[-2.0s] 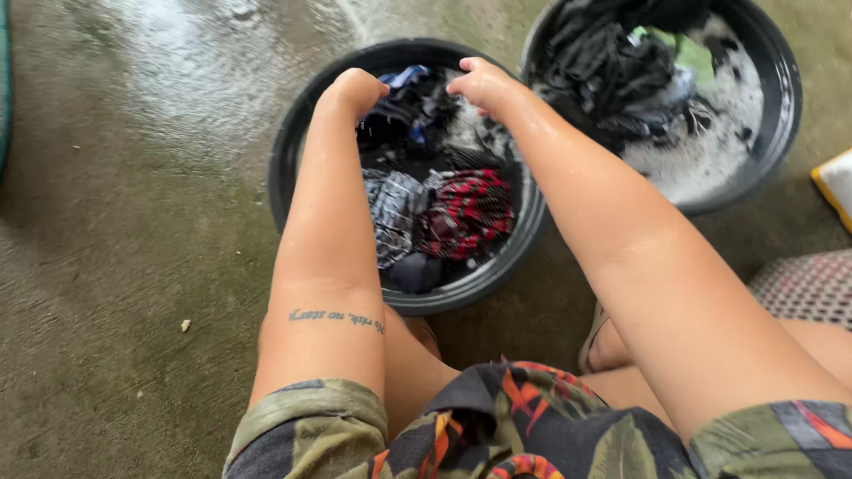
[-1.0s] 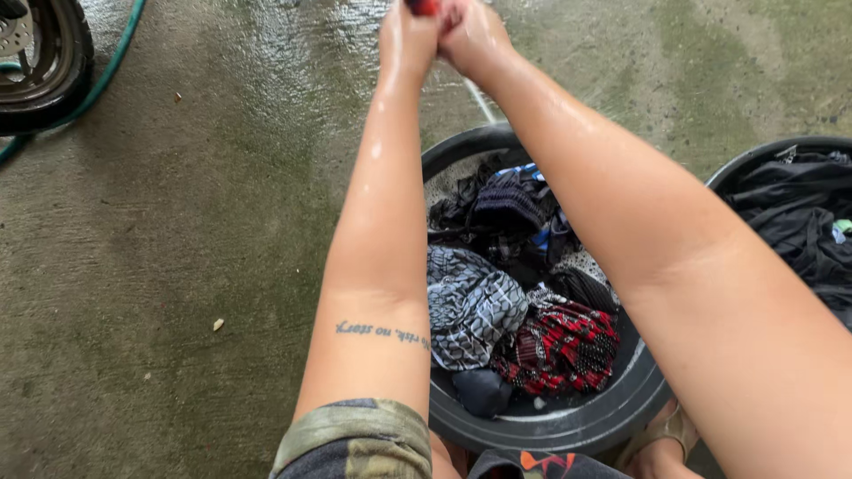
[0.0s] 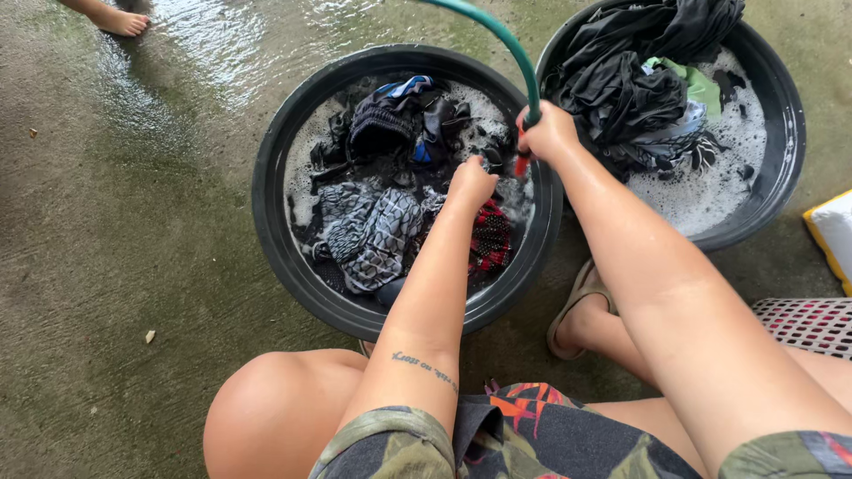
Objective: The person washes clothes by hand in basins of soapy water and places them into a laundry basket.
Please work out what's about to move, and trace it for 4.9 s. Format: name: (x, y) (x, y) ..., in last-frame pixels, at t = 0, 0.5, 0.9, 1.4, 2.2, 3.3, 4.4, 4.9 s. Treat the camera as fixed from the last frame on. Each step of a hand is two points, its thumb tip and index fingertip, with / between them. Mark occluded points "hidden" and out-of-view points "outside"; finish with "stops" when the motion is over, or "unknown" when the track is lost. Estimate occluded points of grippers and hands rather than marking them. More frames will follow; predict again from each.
green garden hose with orange nozzle: (523, 64) (479, 80) (503, 86) (524, 97) stops
light blue-grey underwear: (676, 129) (676, 129) (676, 129) (676, 129) (644, 137) (833, 143) (775, 163) (837, 145)
left hand: (496, 179)/(480, 160) (516, 145)/(514, 134) (501, 190)/(497, 184) (591, 179)/(591, 174) (597, 195)/(601, 170) (719, 174)/(698, 148) outside (851, 21)/(830, 15)
right hand: (521, 147)/(524, 127) (496, 184)/(507, 186) (513, 196)/(514, 204) (610, 184)/(604, 186) (607, 186)/(610, 182) outside (733, 150)/(719, 135) outside

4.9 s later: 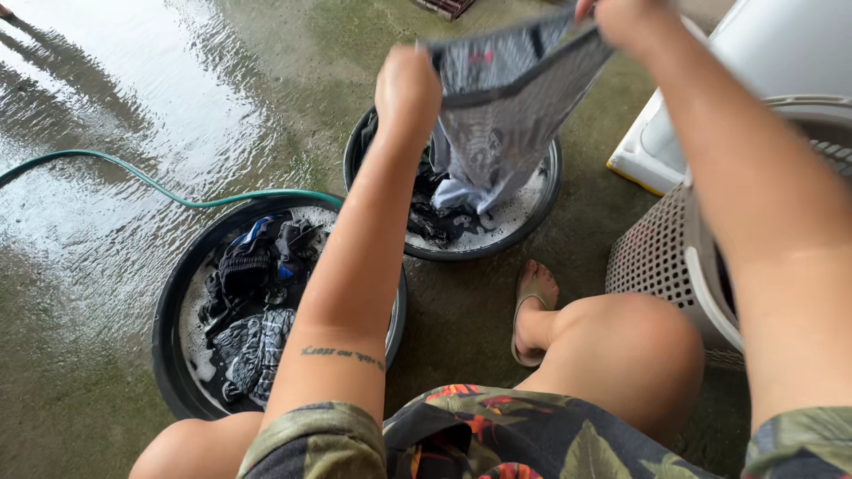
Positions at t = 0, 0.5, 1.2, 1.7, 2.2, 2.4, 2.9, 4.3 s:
light blue-grey underwear: (499, 113) (508, 123) (467, 187) (479, 202) (491, 197) (504, 140) (519, 91) (508, 159)
left hand: (422, 62)/(418, 63) (441, 65)/(442, 67) (463, 227)/(469, 204) (479, 226)/(473, 203) (466, 218)/(479, 207) (483, 144)/(491, 121) (491, 58)/(502, 16) (506, 124)/(510, 135)

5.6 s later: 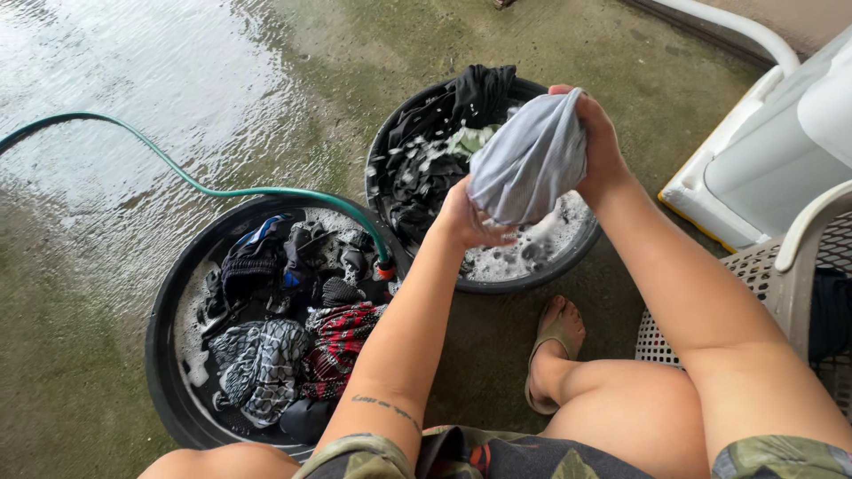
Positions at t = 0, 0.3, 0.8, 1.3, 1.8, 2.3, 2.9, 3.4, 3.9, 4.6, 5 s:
light blue-grey underwear: (528, 157) (538, 154) (538, 184) (467, 209) (313, 315) (287, 369) (306, 348) (287, 349) (338, 353) (330, 346) (335, 342)
left hand: (478, 163)/(514, 172) (483, 129)/(515, 138) (558, 203)/(550, 209) (433, 190)/(444, 191) (257, 301)/(252, 289) (241, 376)/(218, 335) (240, 331)/(241, 321) (195, 359)/(162, 342) (303, 329)/(327, 328) (354, 336)/(358, 325) (282, 361)/(260, 350)
right hand: (590, 93)/(558, 94) (583, 96)/(552, 113) (520, 154)/(513, 169) (482, 167)/(478, 183) (350, 293)/(341, 271) (315, 322)/(307, 309) (364, 280)/(362, 283) (377, 289)/(376, 291) (322, 301)/(332, 308) (320, 355)/(321, 348) (383, 301)/(372, 296)

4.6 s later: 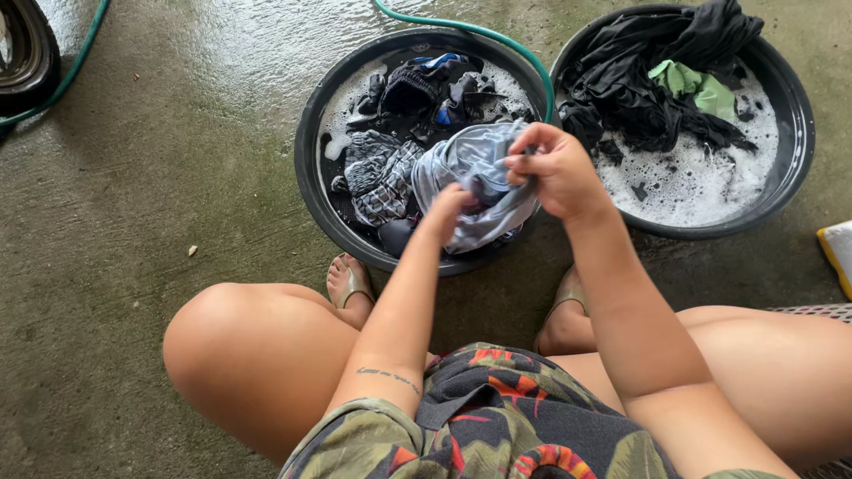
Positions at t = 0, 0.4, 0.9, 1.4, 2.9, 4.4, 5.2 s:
light blue-grey underwear: (477, 180) (464, 188) (467, 157) (466, 161) (459, 197) (468, 190) (458, 194)
left hand: (472, 197)/(477, 192) (406, 183)/(392, 165) (436, 200)/(427, 162) (438, 227)/(435, 181) (435, 243)/(431, 223) (440, 239)/(439, 211) (425, 209)/(431, 198)
right hand: (513, 157)/(523, 149) (534, 171)/(526, 162) (493, 205)/(486, 161) (477, 223)/(460, 183) (488, 226)/(481, 205) (479, 237)/(466, 219) (488, 206)/(476, 188)

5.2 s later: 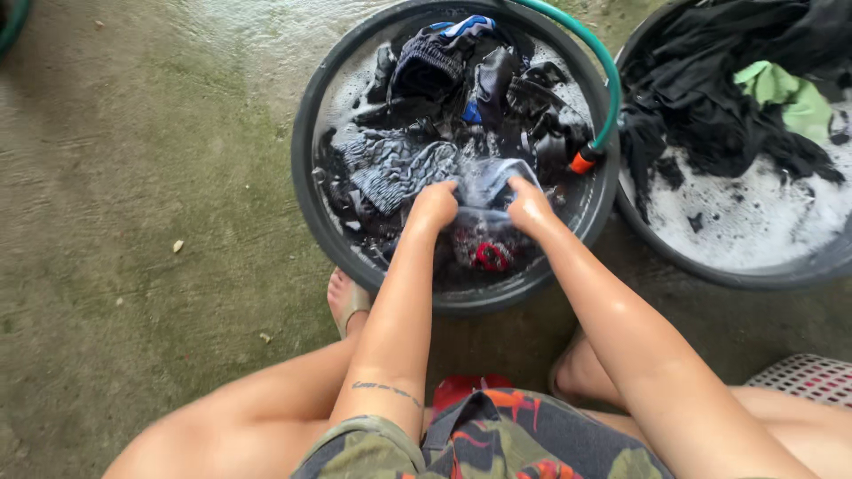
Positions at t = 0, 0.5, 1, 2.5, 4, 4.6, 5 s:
light blue-grey underwear: (487, 189) (575, 218) (573, 189) (487, 190) (622, 215) (577, 232) outside
left hand: (447, 203)/(454, 189) (443, 111)/(476, 39) (443, 118)/(470, 77) (498, 209)/(500, 192) (622, 178)/(620, 180) (632, 259)/(634, 241) outside
right hand: (521, 208)/(508, 183) (722, 149)/(740, 41) (659, 129)/(720, 37) (509, 189)/(498, 172) (595, 151)/(576, 147) (586, 155)/(584, 160) outside

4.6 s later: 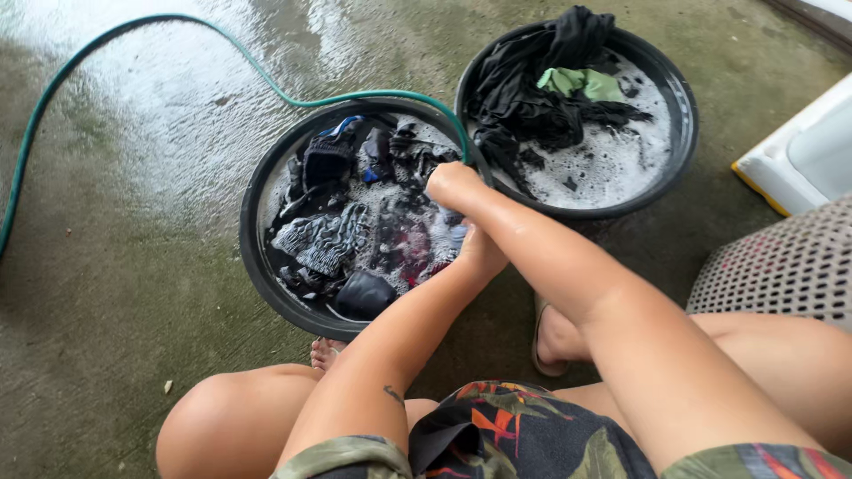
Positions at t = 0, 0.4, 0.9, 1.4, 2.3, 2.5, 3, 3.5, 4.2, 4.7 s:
light blue-grey underwear: (453, 229) (612, 163) outside outside hidden hidden hidden hidden hidden hidden
red and black patterned garment: (421, 263) (421, 263) (421, 263) (415, 268) (408, 275) (396, 261) (400, 237) (431, 259) (420, 280) (361, 219)
left hand: (510, 232)/(504, 219) (566, 102)/(585, 130) outside (624, 111)/(629, 112) (415, 305)/(400, 283) (415, 297)/(400, 275) (388, 241)/(397, 239) (414, 306)/(401, 291) (395, 280)/(387, 278) (397, 199)/(347, 132)
right hand: (441, 178)/(446, 183) (648, 126)/(623, 136) outside (688, 119)/(658, 124) (401, 277)/(402, 270) (375, 246)/(382, 241) (424, 228)/(423, 208) (445, 281)/(449, 277) (436, 248)/(434, 238) (400, 180)/(389, 136)

